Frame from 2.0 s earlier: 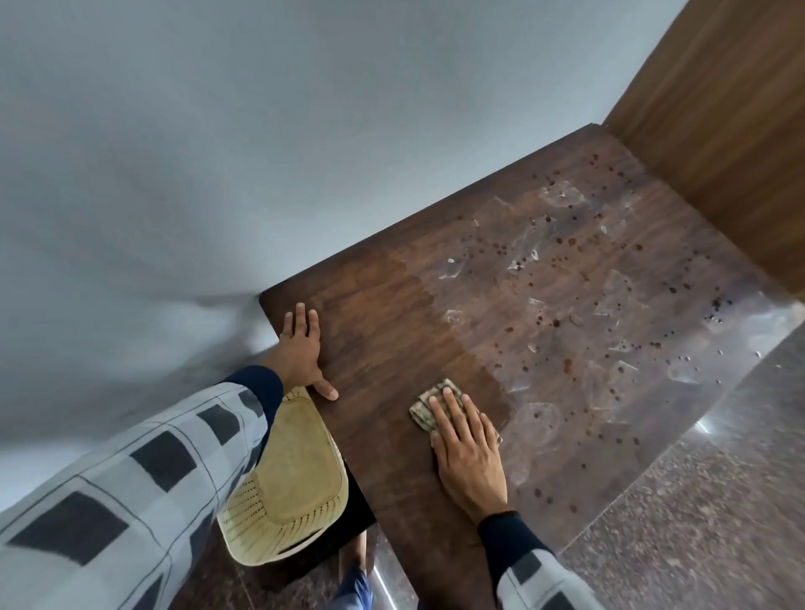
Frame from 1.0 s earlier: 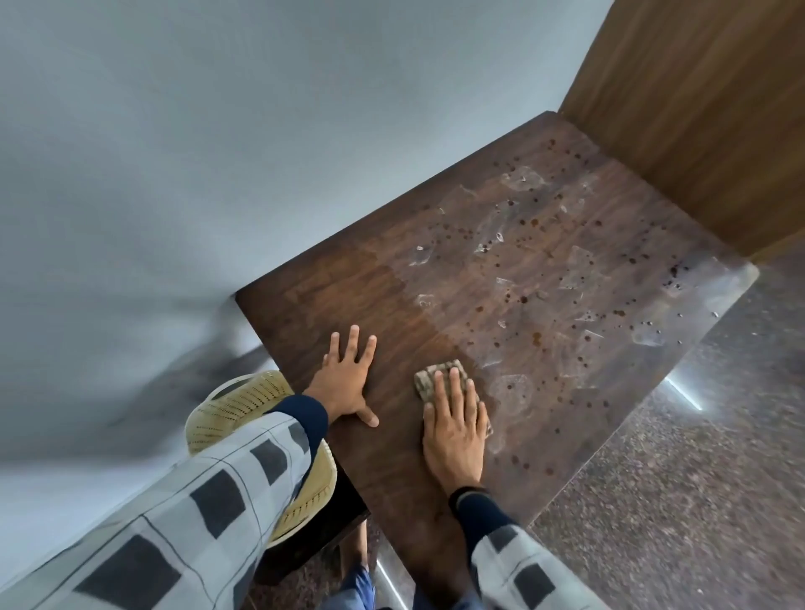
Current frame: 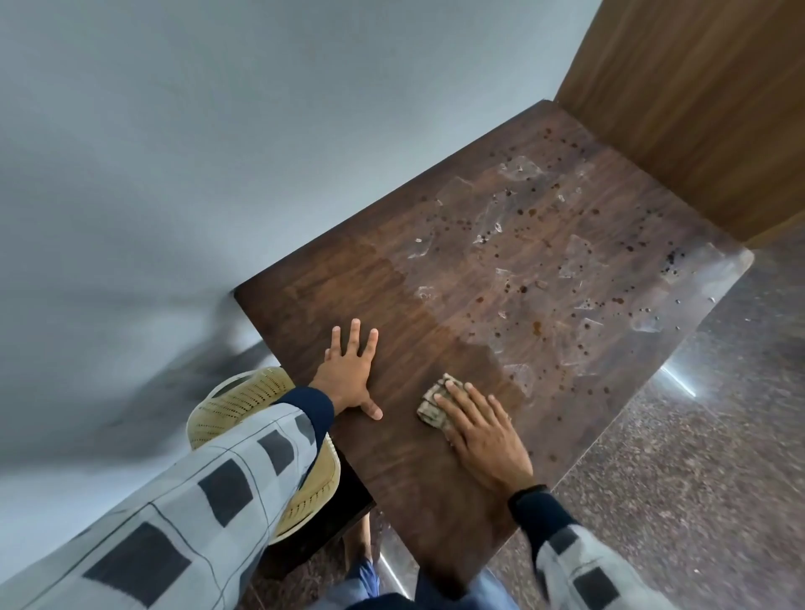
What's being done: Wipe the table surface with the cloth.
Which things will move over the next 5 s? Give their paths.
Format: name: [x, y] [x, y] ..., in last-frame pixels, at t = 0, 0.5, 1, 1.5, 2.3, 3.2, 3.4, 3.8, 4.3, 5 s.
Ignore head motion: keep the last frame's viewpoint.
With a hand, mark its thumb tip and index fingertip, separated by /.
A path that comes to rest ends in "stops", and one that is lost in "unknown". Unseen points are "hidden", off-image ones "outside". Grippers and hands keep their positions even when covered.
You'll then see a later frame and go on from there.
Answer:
folded beige checked cloth: [435, 402] [455, 397] [491, 403] [496, 426] [506, 377] [453, 377] [441, 356] [411, 324] [396, 280] [381, 292]
left hand: [378, 420]/[370, 330] [379, 419]/[370, 330] [378, 422]/[370, 330] [380, 421]/[371, 331] [380, 422]/[371, 332] [380, 351]/[342, 280] [376, 354]/[342, 283] stops
right hand: [450, 426]/[444, 391] [469, 417]/[463, 390] [494, 429]/[499, 402] [502, 456]/[509, 422] [517, 397]/[517, 364] [468, 398]/[458, 366] [456, 368]/[443, 341] [426, 333]/[411, 306] [405, 288]/[399, 263] [394, 298]/[381, 273]

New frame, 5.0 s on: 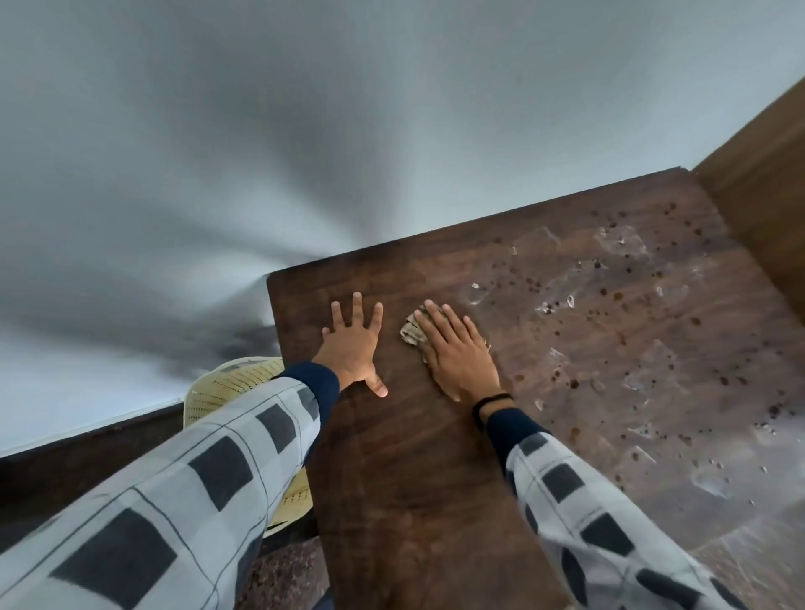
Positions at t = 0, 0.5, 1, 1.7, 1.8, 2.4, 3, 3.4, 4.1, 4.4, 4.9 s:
folded beige checked cloth: [414, 331] [420, 313] [423, 273] [411, 251] [406, 248] [427, 273] [455, 239] [454, 231] [423, 266] [453, 257] [427, 309]
right hand: [425, 343]/[421, 310] [429, 324]/[431, 293] [431, 284]/[434, 256] [422, 260]/[422, 236] [412, 258]/[414, 234] [438, 280]/[434, 255] [461, 251]/[466, 232] [462, 241]/[469, 224] [434, 278]/[436, 257] [461, 271]/[467, 245] [440, 328]/[442, 295]

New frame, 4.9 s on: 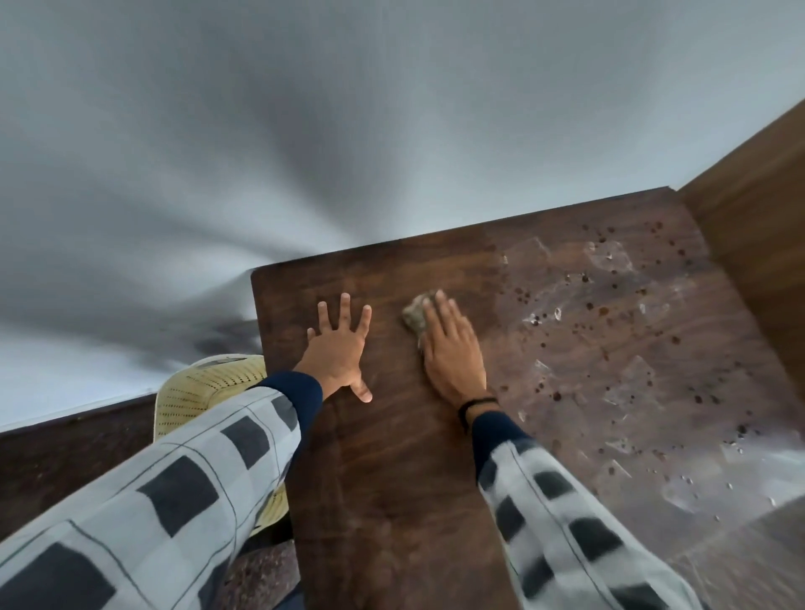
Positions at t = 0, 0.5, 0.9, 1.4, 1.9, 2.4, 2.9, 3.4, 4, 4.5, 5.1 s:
folded beige checked cloth: [416, 314] [419, 364] [425, 391] [443, 405] [478, 394] [491, 412] [479, 431] [464, 472] [505, 474] [531, 502] [506, 572]
left hand: [368, 404]/[365, 306] [368, 402]/[365, 306] [367, 404]/[366, 306] [367, 403]/[367, 307] [369, 405]/[367, 307] [368, 408]/[367, 308] [366, 406]/[365, 308] [426, 515]/[443, 405] stops
right hand: [429, 334]/[432, 301] [436, 387]/[431, 350] [438, 413]/[435, 375] [461, 427]/[455, 388] [485, 418]/[491, 382] [493, 435]/[510, 402] [486, 457]/[494, 419] [470, 505]/[479, 462] [516, 502]/[518, 459] [542, 530]/[552, 488] [525, 601]/[519, 553]

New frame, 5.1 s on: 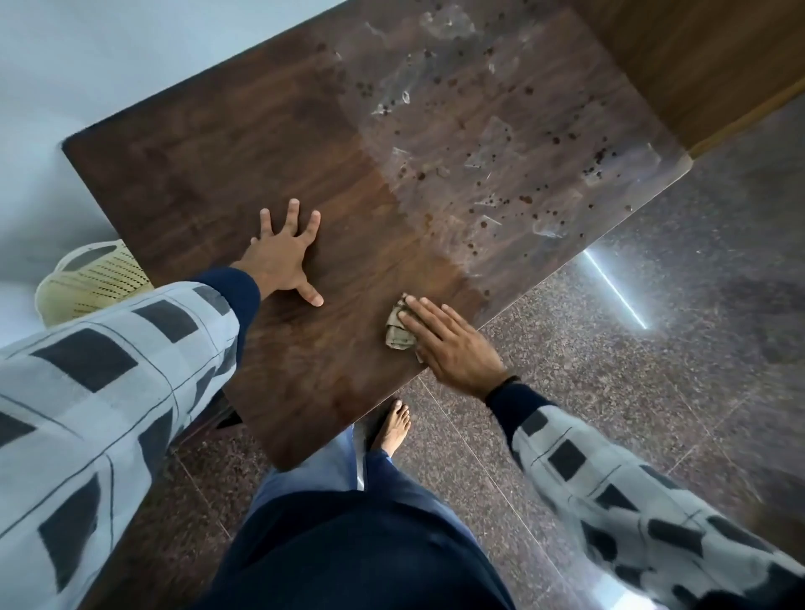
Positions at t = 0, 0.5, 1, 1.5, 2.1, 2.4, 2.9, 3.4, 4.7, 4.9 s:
folded beige checked cloth: [400, 327] [417, 273] [395, 238] [366, 236] [372, 165] [360, 186] [357, 185] [333, 176] [305, 72] [292, 74]
left hand: [320, 311]/[316, 215] [321, 312]/[317, 216] [320, 312]/[315, 214] [319, 311]/[313, 214] [319, 309]/[315, 212] [320, 309]/[313, 213] [299, 208]/[263, 119] stops
right hand: [421, 343]/[407, 309] [434, 288]/[425, 254] [408, 258]/[407, 223] [384, 252]/[374, 218] [386, 180]/[380, 147] [377, 195]/[365, 163] [374, 199]/[365, 167] [353, 186]/[338, 157] [322, 76]/[310, 49] [310, 83]/[300, 53]

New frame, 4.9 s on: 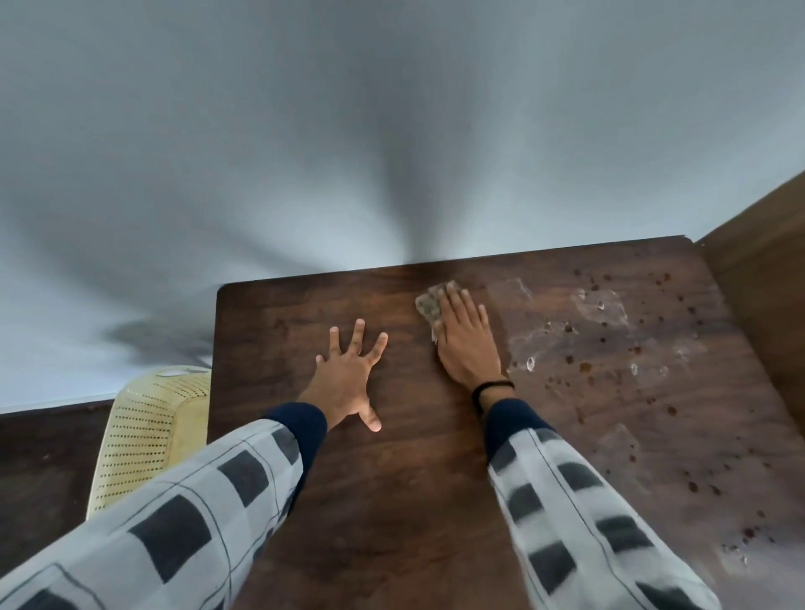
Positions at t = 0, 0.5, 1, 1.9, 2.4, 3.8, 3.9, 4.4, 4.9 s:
folded beige checked cloth: [430, 304] [437, 286] [451, 290] [452, 374] [449, 442] [505, 437] [508, 447] [505, 493] outside
left hand: [375, 433]/[384, 332] [375, 430]/[382, 331] [375, 430]/[382, 331] [374, 431]/[384, 333] [375, 430]/[383, 332] [437, 553]/[454, 429] [432, 551]/[452, 430] stops
right hand: [443, 320]/[446, 289] [452, 296]/[451, 269] [463, 302]/[467, 275] [462, 399]/[469, 361] [466, 466]/[469, 425] [515, 462]/[523, 424] [518, 474]/[528, 434] [514, 529]/[525, 484] outside/[506, 595]

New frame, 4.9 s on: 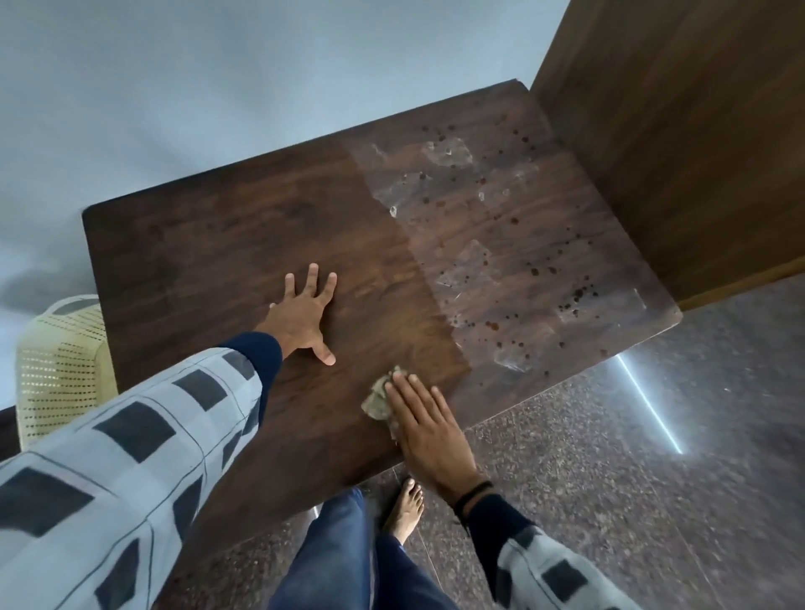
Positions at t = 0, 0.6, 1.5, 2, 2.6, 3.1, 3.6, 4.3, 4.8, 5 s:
folded beige checked cloth: [380, 399] [419, 368] [437, 339] [413, 331] [406, 299] [407, 254] [398, 231] [379, 207] [375, 170] [350, 197]
left hand: [328, 370]/[331, 276] [329, 369]/[332, 275] [328, 371]/[333, 276] [328, 370]/[333, 276] [331, 368]/[329, 273] [330, 368]/[331, 273] [340, 333]/[335, 255] [325, 266]/[313, 189] stops
right hand: [398, 420]/[395, 381] [437, 387]/[433, 351] [447, 361]/[453, 327] [428, 350]/[428, 317] [422, 314]/[417, 281] [420, 269]/[421, 239] [407, 251]/[410, 221] [393, 218]/[387, 192] [386, 183]/[386, 157] [366, 207]/[356, 182]

